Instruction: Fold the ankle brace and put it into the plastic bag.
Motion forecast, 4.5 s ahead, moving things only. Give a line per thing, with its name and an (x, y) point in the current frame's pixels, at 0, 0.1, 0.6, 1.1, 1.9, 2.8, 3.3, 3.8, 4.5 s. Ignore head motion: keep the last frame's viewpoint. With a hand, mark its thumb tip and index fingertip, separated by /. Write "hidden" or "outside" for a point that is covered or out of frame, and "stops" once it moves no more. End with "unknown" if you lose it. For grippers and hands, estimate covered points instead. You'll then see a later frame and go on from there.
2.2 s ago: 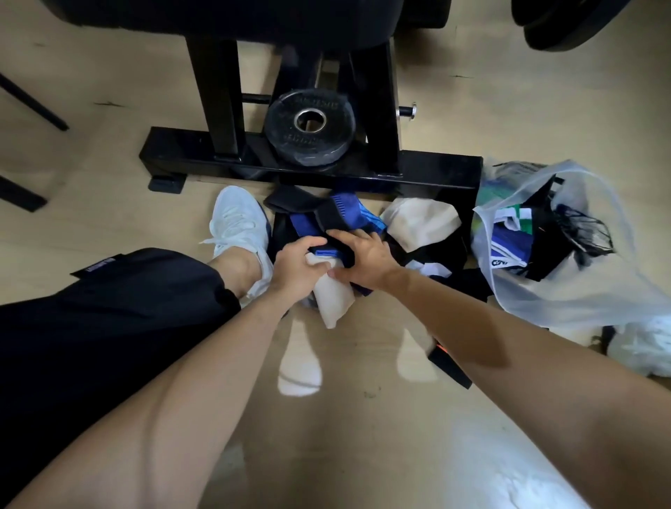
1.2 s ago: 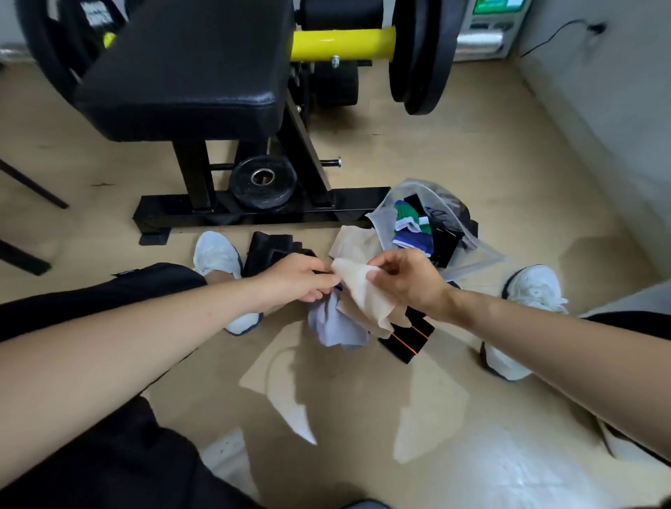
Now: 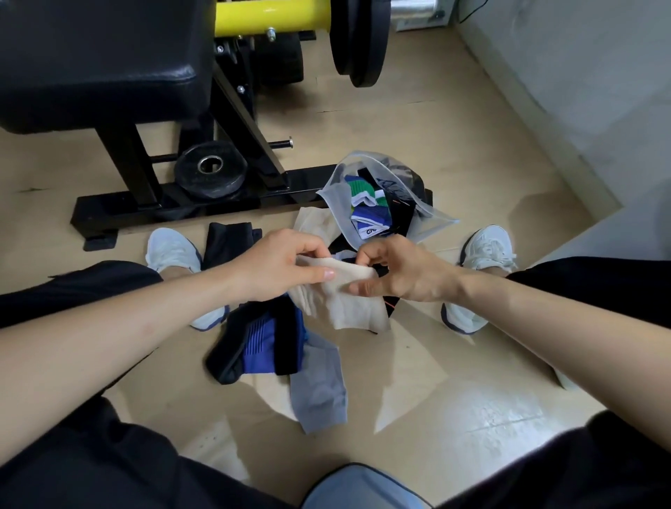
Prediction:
beige ankle brace: (347, 294) (350, 295) (348, 283) (345, 260) (348, 273) (321, 265) (347, 238) (360, 245) (348, 243)
left hand: (333, 275)/(328, 275) (327, 269)/(323, 270) (301, 270)/(293, 272) (327, 255)/(327, 252) (337, 266)/(345, 225) (314, 217)/(310, 214) (329, 237)/(329, 224) (340, 263)/(364, 241) (351, 262)/(349, 222)
right hand: (347, 290)/(364, 283) (355, 290)/(371, 280) (397, 261)/(404, 258) (361, 248)/(359, 252) (354, 277)/(352, 267) (349, 259)/(329, 243) (372, 239)/(360, 214) (370, 221)/(359, 217) (366, 230)/(364, 210)

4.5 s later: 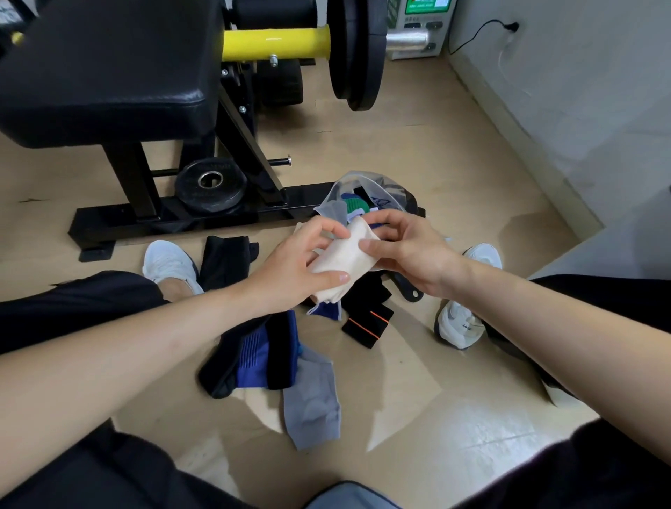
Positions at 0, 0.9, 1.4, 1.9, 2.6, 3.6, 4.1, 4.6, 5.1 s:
beige ankle brace: (344, 258) (376, 219) (373, 202) (368, 208) (366, 214) stops
blue knit brace with black strap: (264, 355) (264, 355) (264, 355) (264, 355) (265, 358) (274, 367) (333, 319) (356, 300) (402, 282)
black wrist wrap with thumb hole: (219, 367) (219, 367) (219, 367) (219, 367) (219, 367) (239, 375) (324, 351) (338, 343) (372, 323)
translucent plastic bag: (365, 199) (390, 208) (398, 195) (388, 207) (363, 223) (369, 220) stops
left hand: (347, 276)/(346, 238) (380, 238)/(372, 207) (378, 220)/(364, 195) (384, 233)/(365, 206) (300, 310)/(308, 304) (286, 336)/(286, 332) (321, 321)/(319, 311) (309, 330)/(303, 326) (328, 317)/(325, 281)
right hand: (361, 246)/(360, 227) (424, 215)/(414, 185) (428, 207)/(422, 161) (411, 217)/(408, 169) (387, 236)/(382, 211) (335, 334)/(334, 319) (339, 313)/(341, 310) (373, 291)/(376, 288) (413, 273)/(411, 269)

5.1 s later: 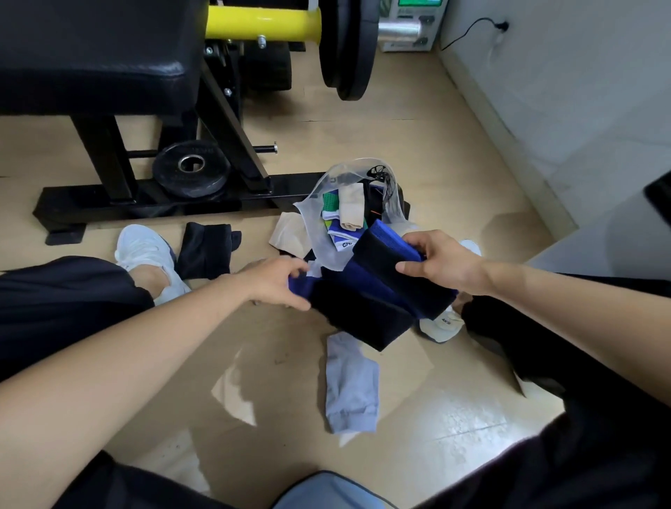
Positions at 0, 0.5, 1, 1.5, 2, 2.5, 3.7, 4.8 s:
blue knit brace with black strap: (386, 275) (406, 285) (420, 270) (387, 293) (378, 294) (374, 326) (378, 334) (372, 308)
black wrist wrap with thumb hole: (354, 313) (371, 341) (372, 321) (319, 335) (331, 324) (335, 345) (361, 304) (297, 332)
left hand: (310, 308)/(309, 272) (392, 329)/(382, 267) (369, 328)/(369, 320) (307, 322)/(305, 321) (361, 298)/(358, 301) (350, 282)/(348, 287) (368, 303)/(369, 299) (373, 317)/(370, 304)
right hand: (397, 265)/(395, 262) (408, 256)/(408, 254) (420, 249)/(423, 244) (405, 275)/(400, 266) (395, 308)/(391, 250) (374, 315)/(378, 312) (376, 310)/(368, 300) (395, 299)/(404, 300)

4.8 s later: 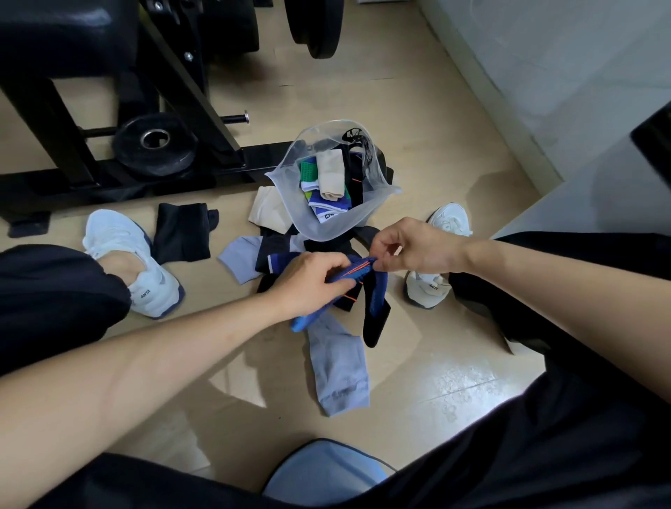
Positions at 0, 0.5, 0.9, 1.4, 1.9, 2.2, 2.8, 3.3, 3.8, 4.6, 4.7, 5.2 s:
blue knit brace with black strap: (351, 278) (291, 265) (286, 269) (313, 260) (309, 262) (310, 264) (315, 262) (313, 278) (316, 267) (325, 266) (325, 269) (325, 255)
left hand: (355, 287)/(352, 274) (313, 236)/(299, 246) (256, 251)/(253, 255) (261, 230)/(251, 240) (292, 226)/(287, 238) (300, 221)/(299, 229) (298, 231)/(296, 225) (298, 252)/(301, 241) (300, 241)/(294, 231) (302, 239)/(298, 242) (298, 240)/(294, 242) (308, 252)/(306, 227)
right hand: (376, 267)/(385, 268) (358, 269)/(350, 256) (360, 235)/(361, 210) (385, 218)/(382, 217) (340, 232)/(346, 239) (317, 240)/(314, 250) (329, 243)/(324, 245) (340, 249)/(324, 237) (341, 234)/(337, 214) (336, 246)/(337, 221) (337, 241)/(339, 226) (344, 219)/(335, 179)

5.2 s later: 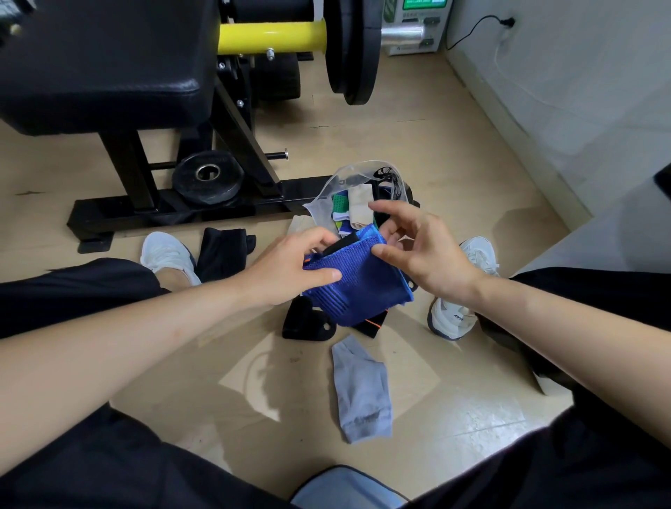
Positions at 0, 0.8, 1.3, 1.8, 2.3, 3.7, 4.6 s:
blue knit brace with black strap: (356, 279) (349, 291) (341, 285) (350, 284) (358, 271) (369, 193) (364, 205)
left hand: (341, 276)/(341, 253) (329, 254)/(319, 248) (356, 259)/(353, 240) (338, 248)/(338, 226) (353, 301)/(360, 233) (385, 207)/(363, 183) (387, 213)/(370, 199)
right hand: (375, 248)/(369, 212) (378, 274)/(351, 258) (369, 262)/(352, 246) (381, 261)/(367, 247) (390, 249)/(390, 232) (408, 192)/(394, 147) (404, 201)/(390, 158)

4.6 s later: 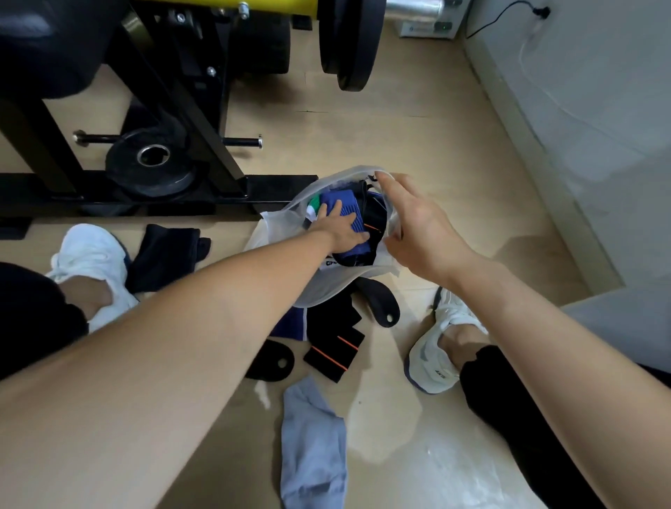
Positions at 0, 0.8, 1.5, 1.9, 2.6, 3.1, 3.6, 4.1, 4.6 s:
blue knit brace with black strap: (344, 218) (343, 232) stops
black wrist wrap with thumb hole: (269, 361) (258, 363) (261, 358) (279, 359) (282, 353) (282, 355) (299, 347) (283, 380) (287, 392)
left hand: (369, 233)/(352, 211) (252, 355)/(256, 319) (266, 341)/(282, 320) (282, 351)/(287, 341) (243, 356)/(225, 356) (276, 342)/(274, 341) (286, 335)/(288, 338) (278, 377)/(282, 370) (274, 374)/(269, 374)
right hand: (388, 234)/(376, 174) (294, 363)/(293, 349) (290, 359)/(291, 349) (302, 345)/(303, 344) (366, 338)/(370, 332) (305, 366)/(304, 359) (295, 382)/(288, 364) (304, 374)/(304, 346) (303, 395)/(296, 372)

